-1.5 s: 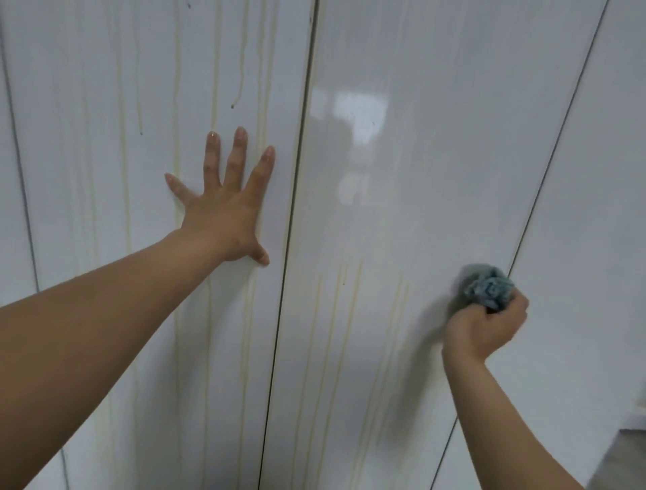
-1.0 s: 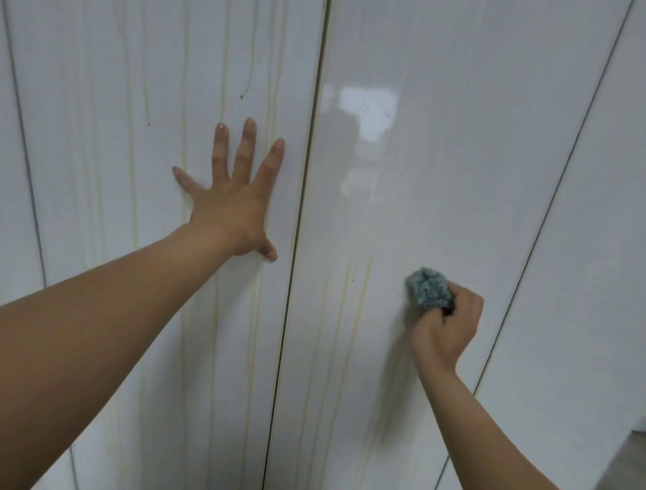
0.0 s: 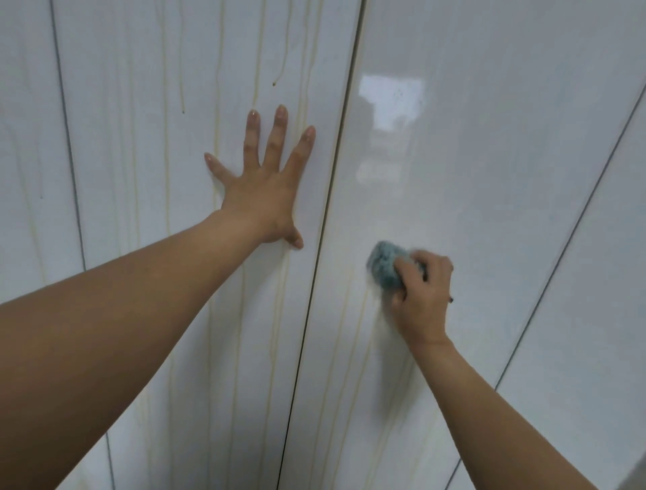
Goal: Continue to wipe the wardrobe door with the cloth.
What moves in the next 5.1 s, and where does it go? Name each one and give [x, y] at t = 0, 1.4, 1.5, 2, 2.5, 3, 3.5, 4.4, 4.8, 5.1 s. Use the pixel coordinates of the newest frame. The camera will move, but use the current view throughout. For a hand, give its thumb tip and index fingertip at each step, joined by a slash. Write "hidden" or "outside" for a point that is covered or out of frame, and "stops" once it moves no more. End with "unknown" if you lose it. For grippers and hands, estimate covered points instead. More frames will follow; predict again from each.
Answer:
blue-green cloth: [389, 265] [338, 284] [344, 251] [319, 297] [336, 263] [346, 274] [322, 349] [385, 288] [364, 339] [403, 315]
left hand: [307, 249]/[306, 126] [306, 247]/[305, 124] [306, 248]/[304, 125] [287, 378]/[274, 292] [290, 372]/[273, 292] [292, 377]/[261, 300] [283, 397]/[237, 336] [282, 409]/[236, 343] [287, 410]/[237, 339] [286, 412]/[237, 341]
right hand: [409, 278]/[398, 265] [354, 289]/[345, 274] [366, 250]/[355, 230] [337, 299]/[329, 290] [358, 279]/[343, 262] [371, 280]/[354, 257] [334, 347]/[330, 337] [410, 305]/[397, 280] [374, 336]/[373, 326] [425, 324]/[416, 314]

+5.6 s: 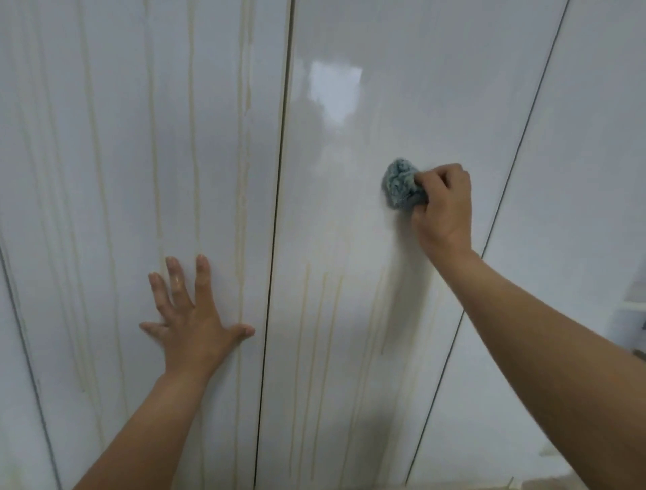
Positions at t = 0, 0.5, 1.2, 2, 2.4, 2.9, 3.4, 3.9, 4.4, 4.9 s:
blue-green cloth: [403, 185] [397, 223] [431, 196] [400, 293] [466, 203] [456, 233] [444, 315] [406, 339] [423, 297] [437, 284]
right hand: [428, 201]/[416, 183] [416, 226]/[407, 214] [449, 199]/[447, 189] [422, 304]/[413, 291] [490, 236]/[477, 215] [481, 253]/[468, 232] [467, 334]/[459, 308] [422, 355]/[418, 342] [421, 320]/[424, 305] [430, 302]/[442, 280]

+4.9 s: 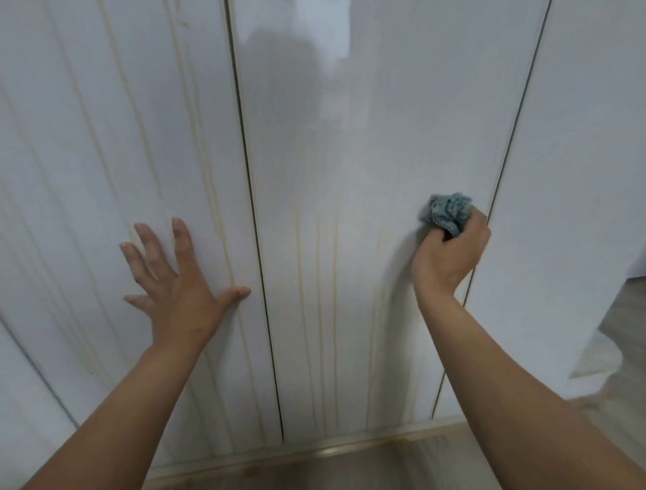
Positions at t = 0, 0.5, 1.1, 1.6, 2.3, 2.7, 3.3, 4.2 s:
blue-green cloth: [448, 213] [421, 214] [392, 204] [313, 280] [302, 247] [276, 275] [269, 301] [337, 278]
left hand: [253, 294]/[176, 222] [252, 293]/[174, 221] [252, 292]/[172, 220] [251, 292]/[174, 222] [246, 291]/[172, 225] [246, 316]/[183, 242] [258, 328]/[191, 267] [260, 335]/[198, 268]
right hand: [442, 234]/[454, 208] [430, 233]/[431, 212] [404, 221]/[405, 199] [326, 272]/[325, 265] [322, 247]/[313, 231] [293, 278]/[285, 265] [285, 293]/[282, 285] [355, 270]/[349, 269]

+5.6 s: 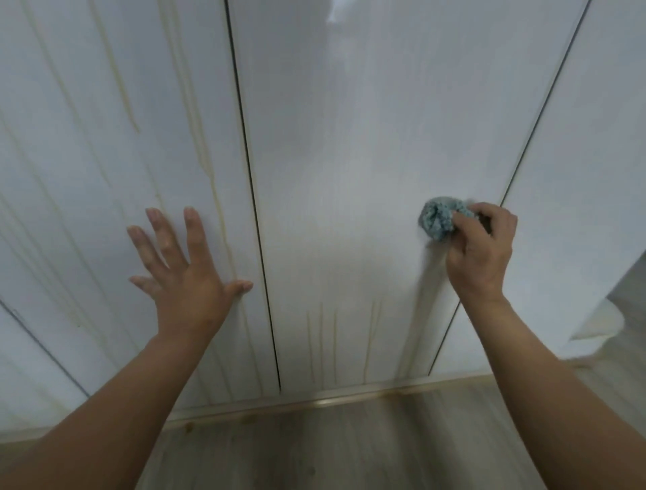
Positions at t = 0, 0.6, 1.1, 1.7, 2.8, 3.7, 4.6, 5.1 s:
blue-green cloth: [442, 217] [450, 255] [460, 303] [438, 295] [310, 279] [285, 348] [336, 325] [383, 312]
left hand: [253, 293]/[191, 214] [253, 290]/[190, 212] [253, 288]/[188, 213] [253, 289]/[189, 216] [256, 283]/[188, 214] [255, 284]/[188, 215] [253, 289]/[190, 217] [276, 324]/[212, 252]
right hand: [472, 229]/[457, 216] [462, 276]/[458, 259] [451, 315]/[460, 304] [436, 305]/[441, 300] [332, 285]/[324, 278] [296, 345]/[293, 342] [354, 324]/[348, 324] [401, 320]/[392, 316]

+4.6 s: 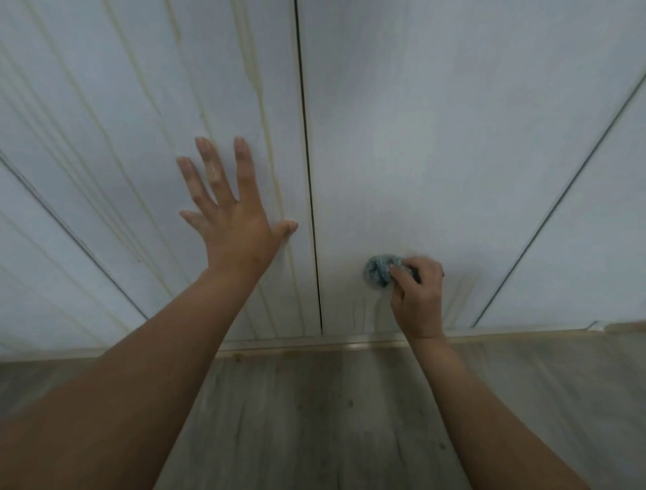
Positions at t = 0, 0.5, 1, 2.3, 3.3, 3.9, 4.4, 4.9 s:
blue-green cloth: [383, 271] [435, 258] [475, 249] [431, 320] [395, 327] [398, 321] [374, 314] [349, 305]
left hand: [300, 228]/[235, 145] [322, 265]/[257, 187] [296, 270]/[257, 191] [306, 265]/[255, 193] [297, 267]/[256, 193] stops
right hand: [401, 271]/[396, 270] [455, 267]/[444, 264] [498, 261]/[487, 249] [442, 327]/[442, 319] [402, 337]/[406, 325] [400, 323]/[406, 314] [381, 318]/[382, 310] [352, 308]/[356, 305]

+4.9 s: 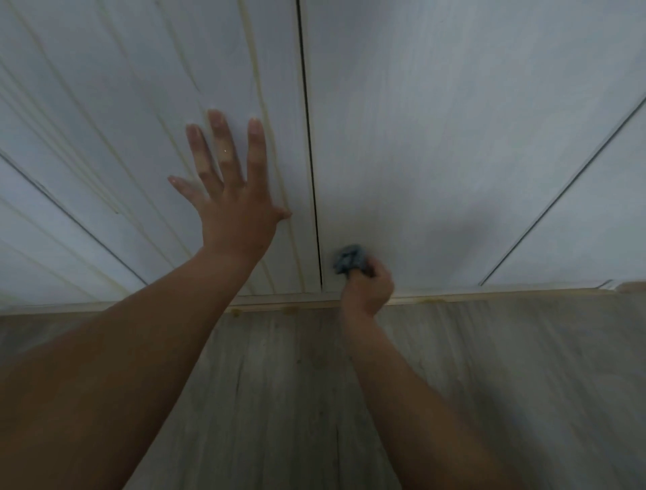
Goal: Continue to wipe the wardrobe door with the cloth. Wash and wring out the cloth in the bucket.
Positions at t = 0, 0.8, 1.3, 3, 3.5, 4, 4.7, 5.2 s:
blue-green cloth: [351, 261] [429, 270] [383, 284] [398, 292] [413, 300] [451, 298] [316, 310] outside
left hand: [294, 216]/[241, 125] [294, 216]/[243, 127] [292, 217]/[244, 127] [290, 215]/[245, 135] [292, 214]/[246, 133] [291, 213]/[244, 136] [292, 200]/[253, 138] [629, 228]/outside
right hand: [354, 264]/[359, 260] [430, 279]/[437, 270] [387, 293]/[389, 287] [383, 299]/[391, 291] [416, 304]/[420, 305] [451, 313]/[449, 319] [317, 316]/[315, 315] outside

